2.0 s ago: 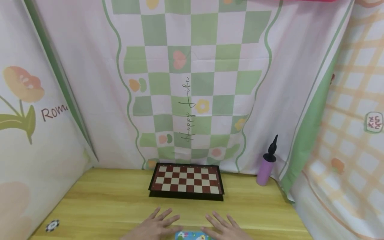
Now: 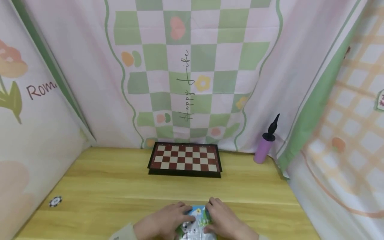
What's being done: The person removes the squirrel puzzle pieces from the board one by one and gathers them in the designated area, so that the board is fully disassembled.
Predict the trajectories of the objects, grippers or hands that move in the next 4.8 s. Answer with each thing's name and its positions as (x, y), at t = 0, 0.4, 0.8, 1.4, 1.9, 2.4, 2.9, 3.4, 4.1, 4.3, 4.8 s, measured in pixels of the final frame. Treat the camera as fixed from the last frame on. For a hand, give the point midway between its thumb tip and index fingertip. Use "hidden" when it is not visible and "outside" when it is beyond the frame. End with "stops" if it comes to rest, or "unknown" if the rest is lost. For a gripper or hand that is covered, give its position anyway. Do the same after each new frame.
green and blue puzzle piece with flower: (203, 213) (203, 213) (203, 213) (203, 213) (203, 213) (203, 213) (201, 209) (201, 209) (222, 190) stops
right hand: (212, 221) (212, 220) (210, 217) (209, 216) (208, 216) (207, 216) (208, 211) (207, 212) (229, 190) (232, 189) (232, 188)

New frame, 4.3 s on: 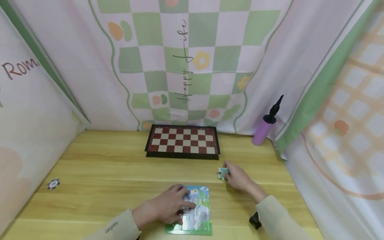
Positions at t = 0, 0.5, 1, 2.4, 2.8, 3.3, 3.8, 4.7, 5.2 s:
right hand: (230, 173) (230, 173) (231, 173) (199, 195) (199, 195) (198, 195) stops

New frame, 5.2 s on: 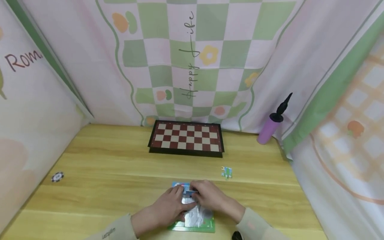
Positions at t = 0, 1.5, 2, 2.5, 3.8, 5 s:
sky-blue puzzle piece: (190, 191) (242, 171) stops
left hand: (201, 213) (202, 211) (202, 211) (202, 211) (187, 191) (187, 191)
right hand: (199, 194) (250, 169) (250, 169) (248, 170) (196, 188) (188, 190)

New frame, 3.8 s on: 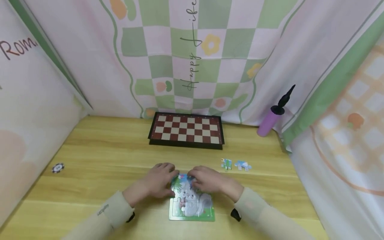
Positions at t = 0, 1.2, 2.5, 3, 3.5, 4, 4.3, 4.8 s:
green leafy corner puzzle piece: (181, 181) (181, 181) (182, 181) (216, 159) (252, 160) (261, 168) stops
right hand: (196, 180) (189, 182) (190, 183) (225, 157) (260, 157) (269, 165) stops

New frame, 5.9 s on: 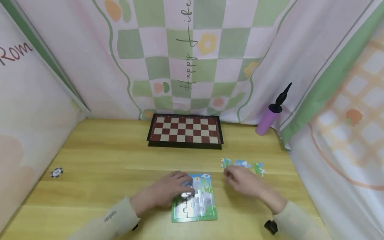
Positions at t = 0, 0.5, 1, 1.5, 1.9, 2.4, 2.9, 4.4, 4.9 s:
gray and green puzzle piece: (206, 196) (206, 196) (206, 196) (206, 196) (202, 194) (202, 193) (214, 174) (223, 183) (223, 183)
left hand: (193, 193) (193, 203) (196, 208) stops
right hand: (233, 177) (210, 197) (208, 195) (208, 195) (208, 195) (210, 197) (223, 176) (231, 180) (231, 181)

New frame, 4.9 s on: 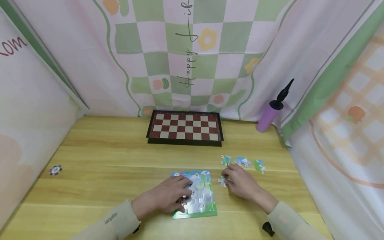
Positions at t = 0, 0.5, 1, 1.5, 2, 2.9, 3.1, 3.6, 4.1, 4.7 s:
gray squirrel puzzle piece: (194, 193) (194, 193) (194, 193) (194, 193) (194, 193) (189, 192) (189, 192) (190, 193) (189, 194) (224, 178)
right hand: (231, 179) (226, 176) (204, 197) (204, 197) (198, 197) (195, 195) (196, 195) (196, 198) (197, 196) (230, 175)

